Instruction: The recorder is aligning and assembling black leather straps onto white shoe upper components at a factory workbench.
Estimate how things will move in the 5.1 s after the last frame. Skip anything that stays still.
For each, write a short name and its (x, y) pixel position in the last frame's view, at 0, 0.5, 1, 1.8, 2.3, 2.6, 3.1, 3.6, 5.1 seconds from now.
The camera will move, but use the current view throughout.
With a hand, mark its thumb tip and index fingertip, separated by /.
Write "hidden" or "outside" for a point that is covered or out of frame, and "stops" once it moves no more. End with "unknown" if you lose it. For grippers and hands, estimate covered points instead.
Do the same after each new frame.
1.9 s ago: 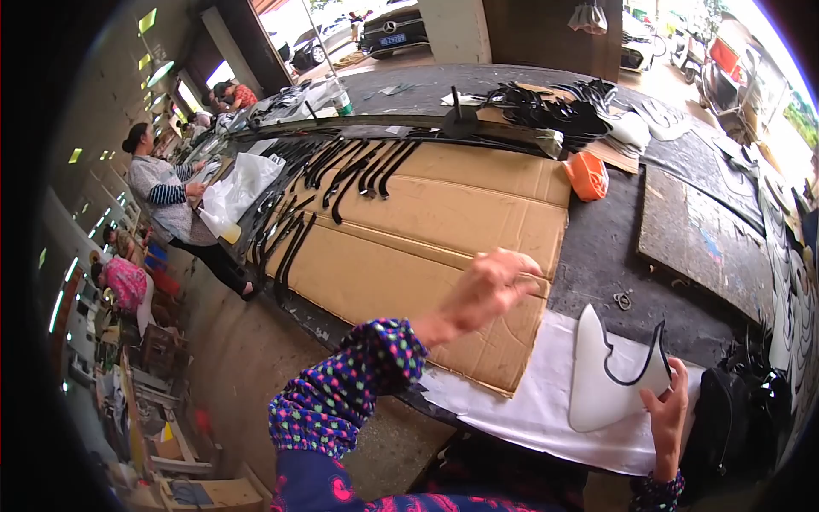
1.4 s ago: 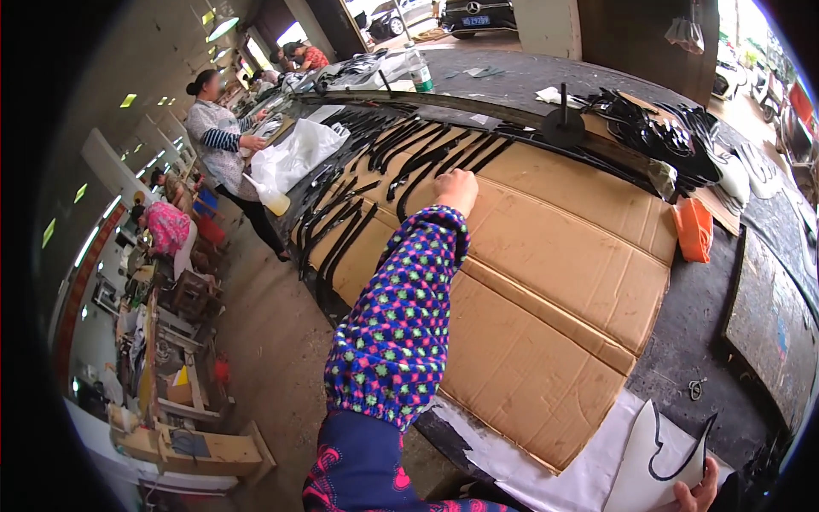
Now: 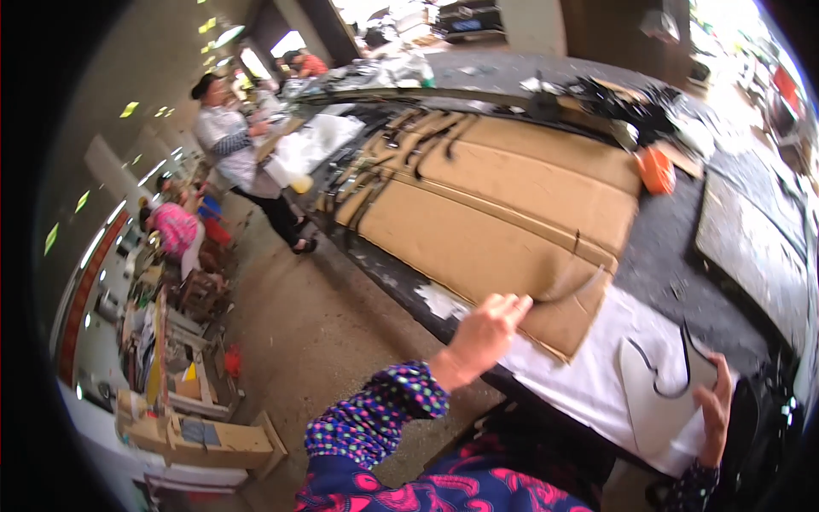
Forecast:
white shoe upper with black trim: (655, 407) (750, 294) hidden hidden hidden hidden hidden hidden hidden
black leather strap with grey underside: (563, 296) (569, 328) (542, 326) (505, 320) (591, 350) (594, 336) (578, 350) (574, 346) (562, 347)
black leather strap: (557, 282) (544, 309) (526, 304) (519, 303) (517, 260) (494, 277) stops
left hand: (505, 319)/(521, 297) (502, 309)/(524, 294) (541, 350)/(561, 334) (554, 327)/(555, 324) (600, 358)/(606, 354) (603, 370)/(610, 363) (581, 399)/(599, 391) (586, 394)/(603, 384) (589, 394)/(609, 384)
right hand: (701, 389)/(708, 351) (724, 401)/(739, 393) (628, 418)/(648, 389) (630, 403)/(644, 394) (637, 404)/(649, 394) (639, 415)/(648, 406) (628, 422)/(637, 406) (621, 427)/(631, 404) (629, 422)/(636, 399)

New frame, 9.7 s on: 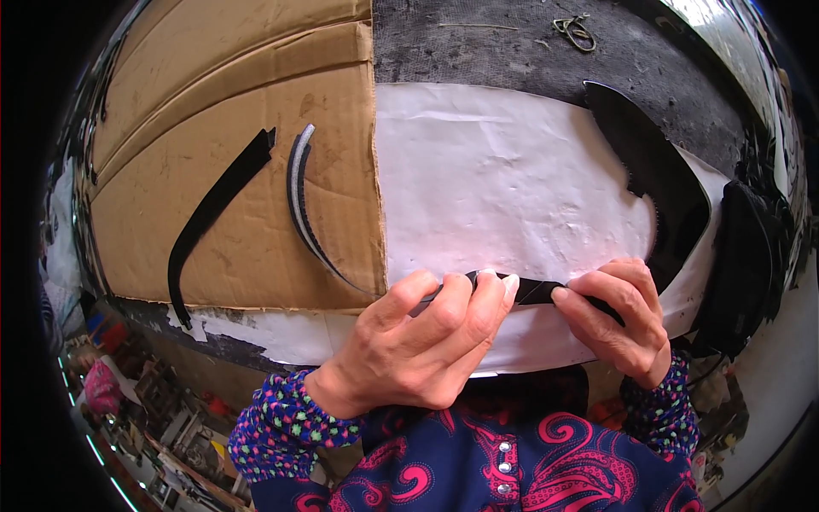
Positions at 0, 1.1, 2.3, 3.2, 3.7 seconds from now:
black curved shoe upper piece: (676, 191) (677, 194) (677, 197) (675, 203) (679, 209)
right hand: (573, 319)/(564, 287) (572, 331)/(561, 286) (575, 337)/(565, 297) (571, 336)/(567, 315) (568, 329)/(582, 308)

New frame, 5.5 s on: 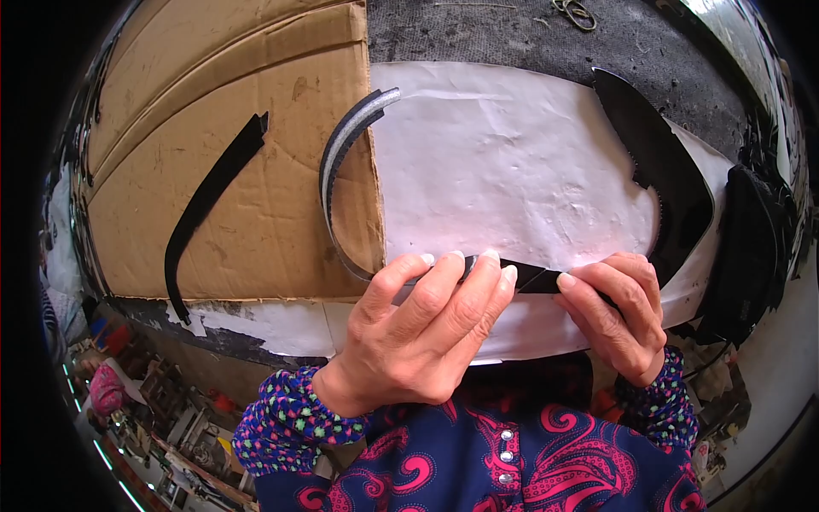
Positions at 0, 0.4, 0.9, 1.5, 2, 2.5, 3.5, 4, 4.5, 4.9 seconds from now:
black leather strap with grey underside: (372, 279) (374, 278) (375, 277) (379, 274) (376, 273) (368, 269) (358, 270) stops
right hand: (570, 309)/(568, 273) (569, 308)/(567, 273) (570, 308)/(569, 280) (571, 301)/(570, 281) (568, 304)/(575, 286) (571, 312)/(580, 291) (579, 331)/(578, 297) (572, 311)/(576, 286) stops

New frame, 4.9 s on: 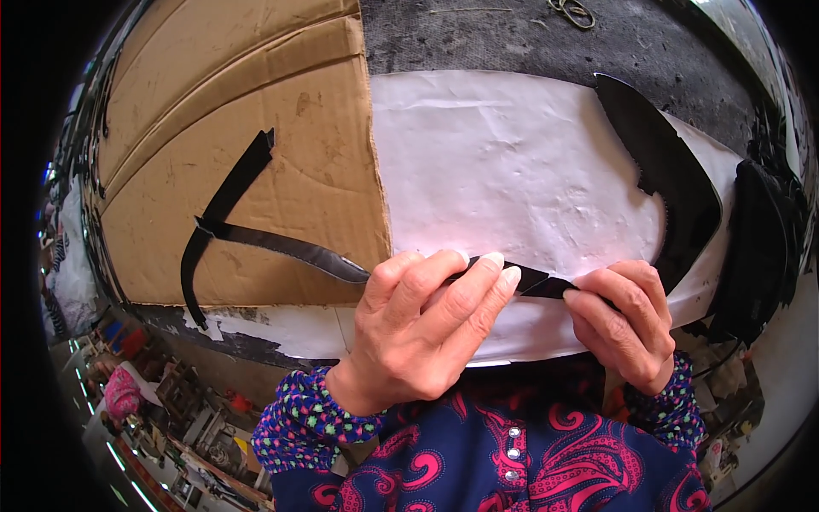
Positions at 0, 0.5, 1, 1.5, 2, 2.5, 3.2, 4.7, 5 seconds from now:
right hand: (580, 310)/(580, 287) (582, 301)/(583, 284) (581, 300)/(582, 282) (580, 301)/(580, 281) (576, 304)/(579, 280) (575, 306)/(581, 283) (575, 305)/(574, 286) (547, 299)/(571, 280) (542, 286)/(576, 273)

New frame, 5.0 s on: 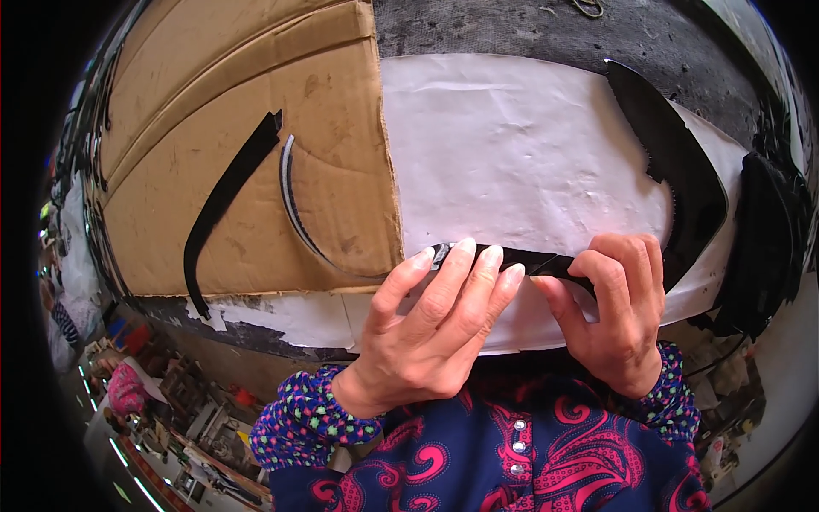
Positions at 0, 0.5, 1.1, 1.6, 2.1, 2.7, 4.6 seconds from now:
black curved shoe upper piece: (692, 177) (695, 177) (699, 177) (700, 177) (696, 183) (697, 176) (709, 174)
left hand: (480, 303)/(506, 268) (488, 304)/(521, 269) (486, 301)/(523, 268) (478, 292)/(515, 255) (482, 290)/(519, 252) (487, 291)/(525, 254) unknown
right hand: (544, 277)/(578, 263) (547, 272)/(580, 262) (572, 271)/(588, 259) (576, 288)/(586, 272) (564, 305)/(589, 284) (578, 308)/(600, 277) (573, 287)/(600, 258)

